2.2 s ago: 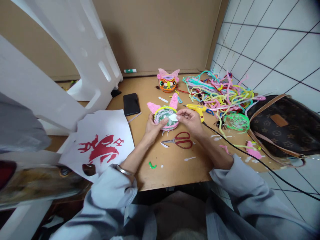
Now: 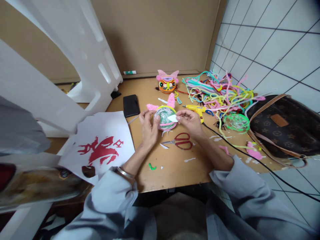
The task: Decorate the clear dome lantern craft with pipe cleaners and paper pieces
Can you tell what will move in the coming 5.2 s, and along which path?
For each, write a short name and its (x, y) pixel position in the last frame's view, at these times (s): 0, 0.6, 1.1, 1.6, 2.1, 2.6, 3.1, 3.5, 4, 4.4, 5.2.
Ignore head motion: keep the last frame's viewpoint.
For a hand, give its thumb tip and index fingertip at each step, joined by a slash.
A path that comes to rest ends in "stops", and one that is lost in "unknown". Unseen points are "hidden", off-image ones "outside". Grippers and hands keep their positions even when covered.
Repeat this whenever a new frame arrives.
clear dome lantern with pink ears: (166, 117) (163, 115) (157, 108) stops
white leaf-shaped paper piece: (173, 118) (170, 120) (168, 120) (167, 120) (159, 117) (160, 118) (167, 122) (167, 121) (165, 121) (167, 121) (168, 122)
small white paper piece: (164, 146) (164, 146) (164, 146) (164, 146) (162, 146) (162, 132) hidden hidden hidden hidden hidden
left hand: (158, 117)/(156, 114) (160, 117)/(158, 115) (170, 121)/(172, 127) (169, 121)/(171, 124) (161, 114)/(162, 120) (161, 115)/(161, 120) (169, 121)/(169, 126) (168, 120)/(169, 125) (165, 118)/(165, 122) (167, 119)/(167, 124) (169, 122)/(168, 124)
right hand: (174, 117)/(176, 116) (171, 120)/(173, 118) (172, 122)/(172, 117) (168, 124)/(168, 124) (161, 143)/(166, 142) (166, 134)/(167, 138) (171, 126)/(171, 130) (171, 126)/(169, 128) (170, 122)/(171, 119) (167, 124)/(169, 128) (167, 125)/(171, 128)

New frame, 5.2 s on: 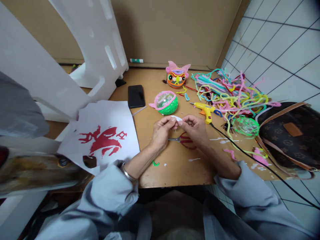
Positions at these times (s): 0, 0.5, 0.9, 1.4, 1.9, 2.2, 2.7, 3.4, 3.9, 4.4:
white leaf-shaped paper piece: (178, 119) (178, 118) (178, 118) (176, 118) (171, 113) (157, 106) (155, 105) (166, 111) (168, 112) (168, 112)
red-handled scissors: (183, 140) (183, 140) (183, 140) (183, 140) (183, 140) (180, 139) (181, 126) (178, 129) (180, 127) (182, 126)
left hand: (179, 119)/(177, 121) (179, 117)/(178, 119) (178, 116)/(178, 118) (175, 115)/(175, 119) (175, 113)/(170, 119) (163, 103)/(160, 109) (160, 103)/(157, 107) (169, 111)/(166, 113) (172, 112)/(170, 116) (174, 111)/(170, 115)
right hand: (176, 121)/(180, 125) (177, 121)/(180, 124) (177, 121)/(180, 124) (177, 120)/(179, 125) (177, 125)/(181, 129) (185, 140)/(182, 138) (178, 134)/(176, 120) (171, 131)/(173, 120) (173, 129)/(173, 121) (174, 129)/(175, 122)

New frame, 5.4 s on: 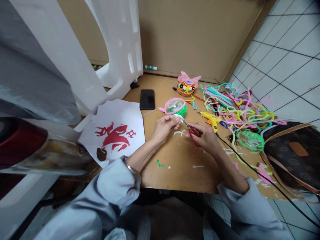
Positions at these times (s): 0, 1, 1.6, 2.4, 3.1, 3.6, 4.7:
white leaf-shaped paper piece: (178, 117) (183, 125) (183, 127) (180, 119) (187, 127) (190, 124) (187, 126)
red-handled scissors: (191, 131) (194, 134) (194, 135) (181, 144) (187, 146) stops
thin white paper trimmings: (179, 133) (179, 133) (179, 133) (179, 133) (181, 135) (182, 135) (170, 210)
left hand: (184, 118)/(179, 121) (187, 127)/(181, 129) (188, 131)/(182, 132) (184, 121)/(180, 122) (190, 128)/(186, 131) (178, 134)/(183, 133) (192, 128)/(185, 130)
right hand: (185, 135)/(184, 127) (186, 138)/(184, 129) (187, 139)/(184, 132) (183, 146)/(180, 148) (186, 132)/(188, 134) (190, 129)/(192, 131) (188, 131)/(189, 135)

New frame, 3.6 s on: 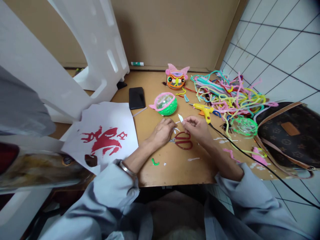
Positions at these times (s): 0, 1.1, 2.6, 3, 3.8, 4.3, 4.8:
thin white paper trimmings: (175, 130) (167, 206) stops
left hand: (172, 129)/(177, 128) (182, 122)/(177, 124) (180, 124)/(176, 126) (182, 123)/(177, 124) (177, 120)/(175, 121) (180, 122)/(176, 123) (181, 124)/(177, 122)

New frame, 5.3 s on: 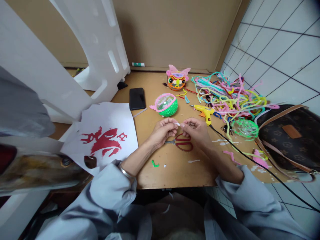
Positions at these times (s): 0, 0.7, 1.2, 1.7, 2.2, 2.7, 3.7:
clear dome lantern with pink ears: (166, 105) (166, 105) (166, 105) (166, 105) (169, 105) (173, 113) (180, 116)
white leaf-shaped paper piece: (177, 124) (179, 127) (176, 125) (180, 122) (182, 121) (190, 115) (185, 120)
right hand: (178, 125)/(183, 127) (177, 126)/(181, 130) (179, 125)/(181, 128) (181, 124)/(184, 124) (183, 122)/(187, 122) (191, 115)/(195, 115) (184, 119)/(187, 119)

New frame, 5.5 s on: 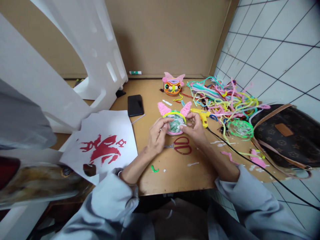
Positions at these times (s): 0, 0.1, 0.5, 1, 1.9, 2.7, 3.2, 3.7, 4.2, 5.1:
left hand: (166, 124)/(172, 121) (160, 119)/(164, 117) (174, 124)/(158, 114) (178, 129)/(163, 117) (176, 126)/(164, 117) (176, 127)/(164, 120) (177, 127)/(165, 118) (177, 127)/(166, 119) (176, 127)/(166, 120) unknown
right hand: (179, 127)/(186, 119) (179, 126)/(187, 118) (179, 126)/(188, 119) (177, 127)/(184, 121) (178, 127)/(183, 129) stops

